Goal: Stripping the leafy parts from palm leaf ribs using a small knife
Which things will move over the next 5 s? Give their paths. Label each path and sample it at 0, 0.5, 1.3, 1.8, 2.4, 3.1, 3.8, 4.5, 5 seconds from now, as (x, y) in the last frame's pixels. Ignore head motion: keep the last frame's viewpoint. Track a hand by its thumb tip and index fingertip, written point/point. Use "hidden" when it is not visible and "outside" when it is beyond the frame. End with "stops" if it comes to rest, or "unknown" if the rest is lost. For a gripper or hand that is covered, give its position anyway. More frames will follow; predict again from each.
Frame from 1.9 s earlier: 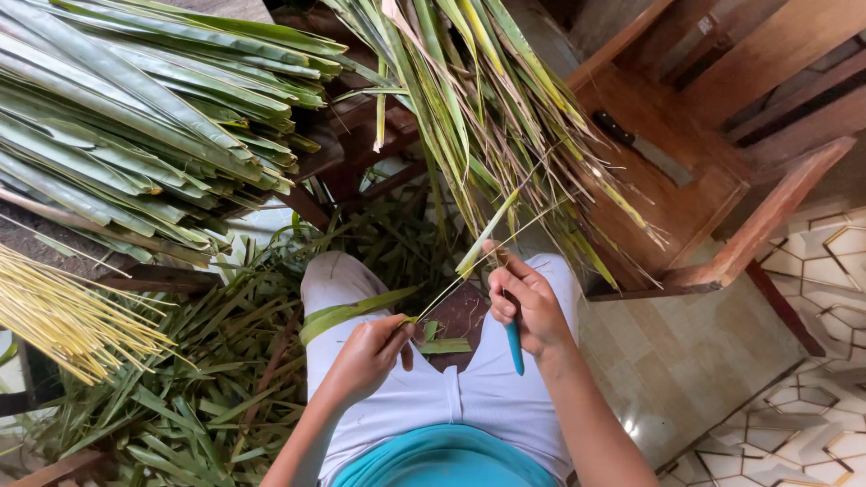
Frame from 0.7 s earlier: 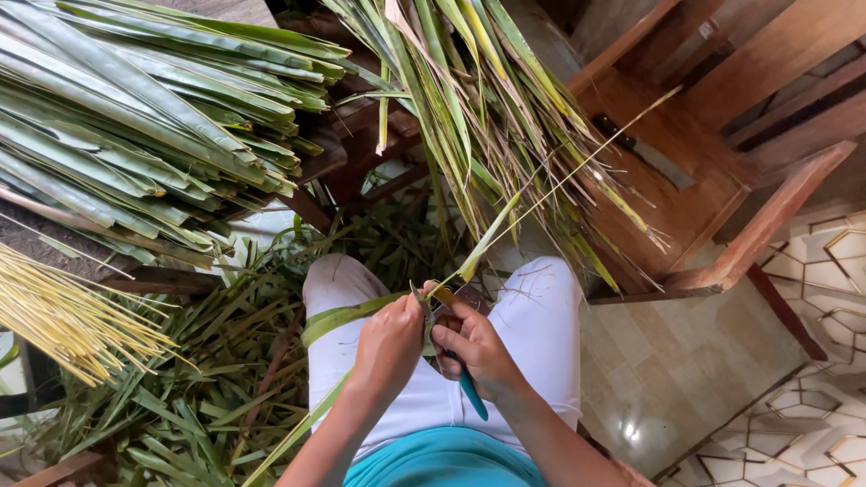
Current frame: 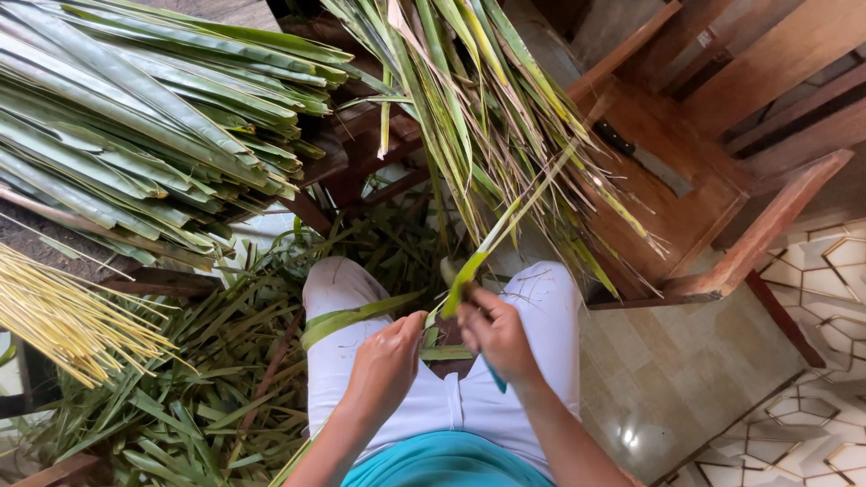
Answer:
small knife with teal handle: (478, 331) (471, 339) (526, 307) (476, 341) (476, 344) (501, 323) (455, 347) (524, 290) (478, 328)
thin, partly stripped palm leaf rib: (453, 284) (444, 279) (452, 287) (445, 291) (456, 285) (488, 246) (487, 241) (461, 250) (488, 239)
left hand: (416, 342)/(422, 317) (411, 323)/(412, 304) (379, 351)/(400, 351) (407, 335)/(416, 343) (410, 340)/(422, 339) (413, 334)/(414, 349) (425, 320)/(425, 307) (397, 328)/(398, 316) (422, 316)/(428, 314)
right hand: (463, 312)/(451, 287) (450, 318)/(441, 272) (519, 271)/(504, 243) (460, 316)/(440, 285) (456, 317)/(439, 287) (491, 287)/(477, 257) (439, 321)/(428, 288) (517, 266)/(514, 237) (467, 300)/(456, 269)

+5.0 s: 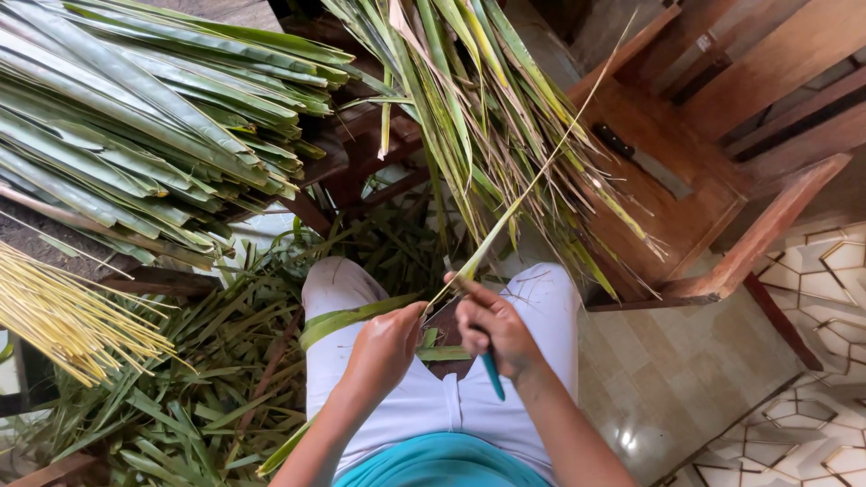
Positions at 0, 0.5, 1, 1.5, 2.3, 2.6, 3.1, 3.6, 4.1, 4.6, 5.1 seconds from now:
small knife with teal handle: (476, 333) (466, 349) (525, 306) (495, 330) (451, 362) (452, 359) (461, 346) (514, 306) (462, 353) (500, 327) (470, 341)
thin, partly stripped palm leaf rib: (487, 243) (485, 249) (492, 262) (496, 254) (535, 195) (526, 212) (527, 193) (494, 216) (540, 175) (518, 182) (550, 170)
left hand: (421, 320)/(427, 319) (424, 323)/(427, 338) (405, 351)/(410, 362) (407, 342)/(418, 340) (415, 321)/(414, 325) (411, 318)/(417, 314) (424, 318)/(425, 329) (394, 342)/(406, 336) (420, 325)/(431, 326) (400, 344)/(410, 343) (426, 316)/(433, 315)
right hand: (465, 305)/(455, 273) (448, 328)/(430, 296) (519, 274)/(508, 245) (486, 291)/(475, 263) (430, 339)/(421, 297) (435, 326)/(426, 290) (442, 316)/(440, 318) (505, 274)/(498, 247) (447, 334)/(429, 304) (489, 287)/(477, 256) (456, 317)/(440, 285)

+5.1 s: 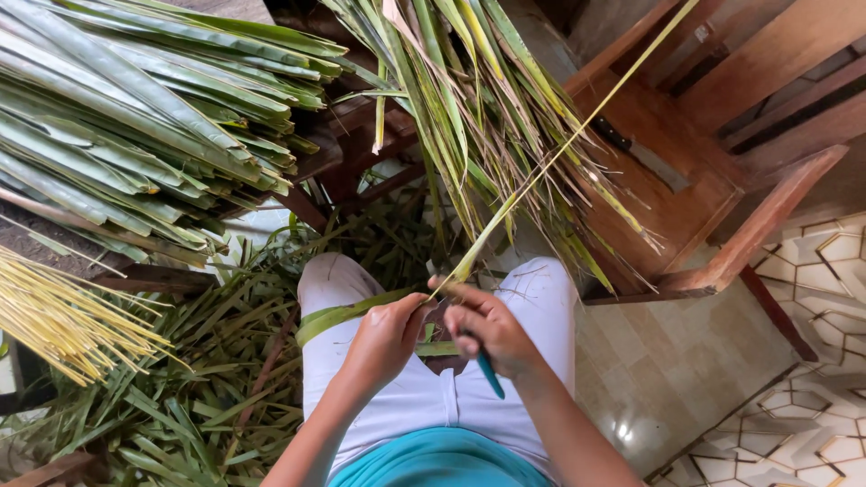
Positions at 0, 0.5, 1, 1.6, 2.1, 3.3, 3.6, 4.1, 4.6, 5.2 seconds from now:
small knife with teal handle: (470, 335) (496, 320) (481, 328) (453, 347) (455, 336) (460, 339) (461, 335) (469, 333) (516, 301) (484, 320)
thin, partly stripped palm leaf rib: (549, 162) (575, 171) (550, 151) (581, 191) (595, 180) (568, 160) (561, 149) (555, 167) (577, 183) (578, 164)
left hand: (425, 311)/(433, 310) (410, 322)/(413, 332) (412, 297)/(416, 299) (422, 302)/(429, 293) (427, 309)/(433, 305) (421, 316)/(427, 311) (416, 315)/(425, 324) (401, 330)/(410, 341) (383, 340)/(389, 355) (410, 340)/(420, 343)
right hand: (455, 312)/(439, 280) (488, 280)/(480, 246) (474, 292)/(479, 250) (440, 317)/(440, 273) (442, 310)/(438, 280) (445, 325)/(430, 289) (447, 321)/(433, 294) (454, 322)/(437, 283) (509, 272)/(502, 237) (472, 301)/(456, 273)

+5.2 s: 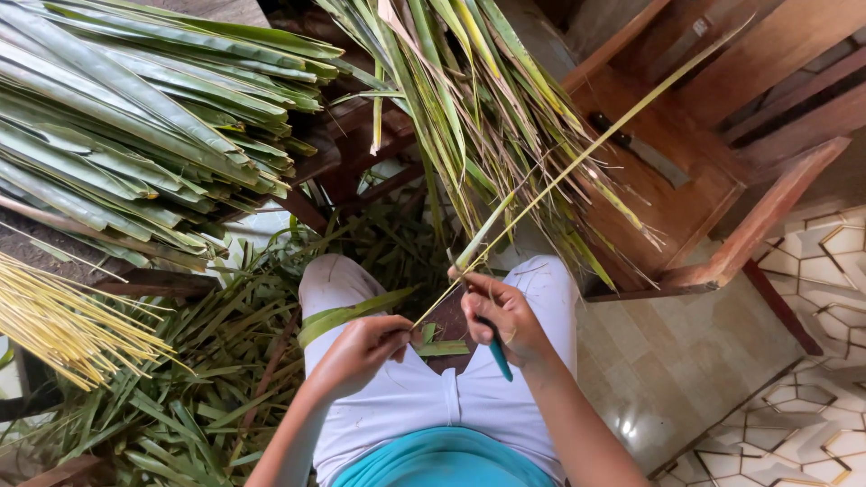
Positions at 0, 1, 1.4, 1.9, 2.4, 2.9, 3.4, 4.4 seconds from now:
small knife with teal handle: (483, 319) (486, 312) (488, 309) (472, 336) (465, 331) (469, 330) (471, 320) (476, 300)
thin, partly stripped palm leaf rib: (575, 164) (556, 174) (573, 186) (322, 267) (385, 349) (363, 358) (391, 346) (414, 322)
left hand: (409, 340)/(419, 343) (373, 344)/(386, 349) (383, 341)/(396, 353) (394, 297)/(397, 289) (441, 309)/(436, 302) (429, 315)/(428, 284) (441, 310)/(446, 309) (410, 337)/(414, 332)
right hand: (470, 301)/(454, 273) (472, 294)/(477, 242) (479, 290)/(467, 266) (456, 323)/(438, 297) (457, 307)/(446, 280) (456, 308)/(448, 281) (455, 305)/(458, 265) (471, 270)/(453, 249)

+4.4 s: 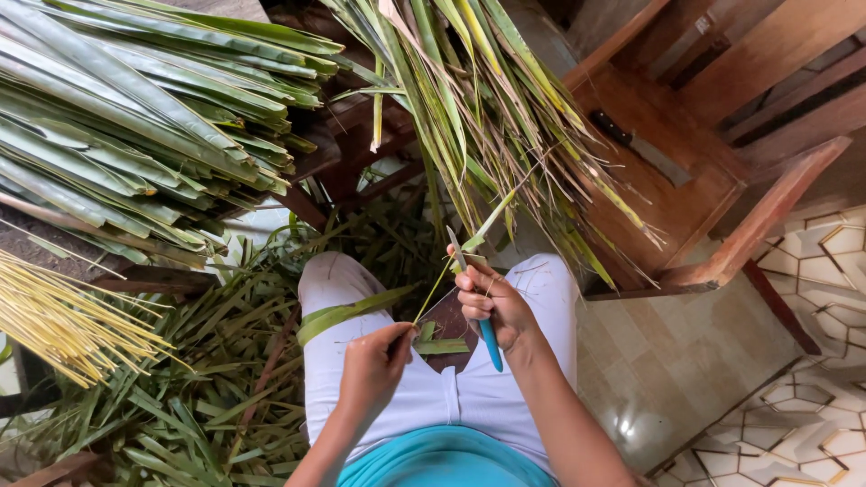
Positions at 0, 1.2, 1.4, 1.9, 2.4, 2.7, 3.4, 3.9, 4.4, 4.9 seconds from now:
small knife with teal handle: (476, 300) (454, 313) (475, 294) (457, 318) (497, 276) (456, 323) (503, 279) (460, 319) (475, 313) (498, 288)
thin, partly stripped palm leaf rib: (414, 322) (418, 301) (423, 311) (418, 304) (426, 315) (420, 299) (418, 311) (422, 298) (422, 305) (424, 319)
left hand: (410, 337)/(414, 332) (418, 308)/(424, 302) (419, 325)/(426, 321) (420, 307)/(429, 310) (422, 324)/(432, 331) (424, 303)/(430, 302) (411, 326)/(416, 322) (422, 307)/(425, 302) (420, 317)/(429, 317) (419, 332)/(425, 328)
right hand: (471, 270)/(453, 249) (443, 292)/(439, 265) (462, 267)/(458, 243) (442, 305)/(436, 269) (486, 249)/(482, 218) (443, 305)/(435, 273) (495, 255)/(490, 220) (448, 302)/(432, 273) (460, 288)/(446, 253) (488, 256)/(478, 228)

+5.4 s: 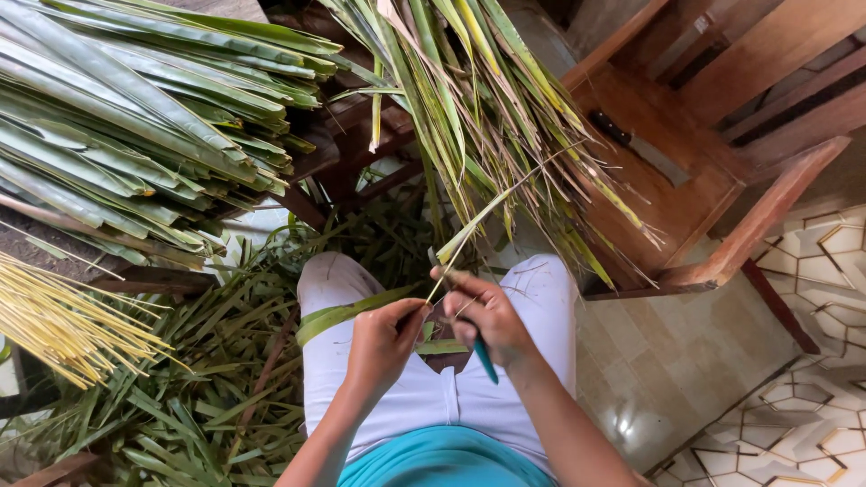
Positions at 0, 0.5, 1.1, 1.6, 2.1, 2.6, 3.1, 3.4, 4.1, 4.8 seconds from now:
small knife with teal handle: (464, 317) (471, 323) (493, 315) (477, 328) (485, 323) (486, 325) (465, 330) (448, 338) (440, 326) (483, 327)
long green palm leaf: hidden hidden hidden hidden hidden outside outside (297, 150) (563, 154) (492, 158)
left hand: (423, 314)/(430, 309) (418, 324)/(426, 315) (289, 319)/(289, 317) (104, 341)/(110, 332) (109, 227)/(94, 219) (106, 238)/(72, 225) (120, 283)/(139, 273) (343, 319)/(353, 317) (427, 323)/(440, 323) (430, 332)/(441, 336)
right hand: (451, 297)/(440, 271) (458, 299)/(448, 276) (482, 285)/(470, 262) (463, 305)/(448, 280) (473, 299)/(458, 276) (474, 300)/(459, 278) (451, 309)/(437, 287) (433, 326)/(421, 296) (439, 345)/(423, 296) (466, 309)/(453, 295)

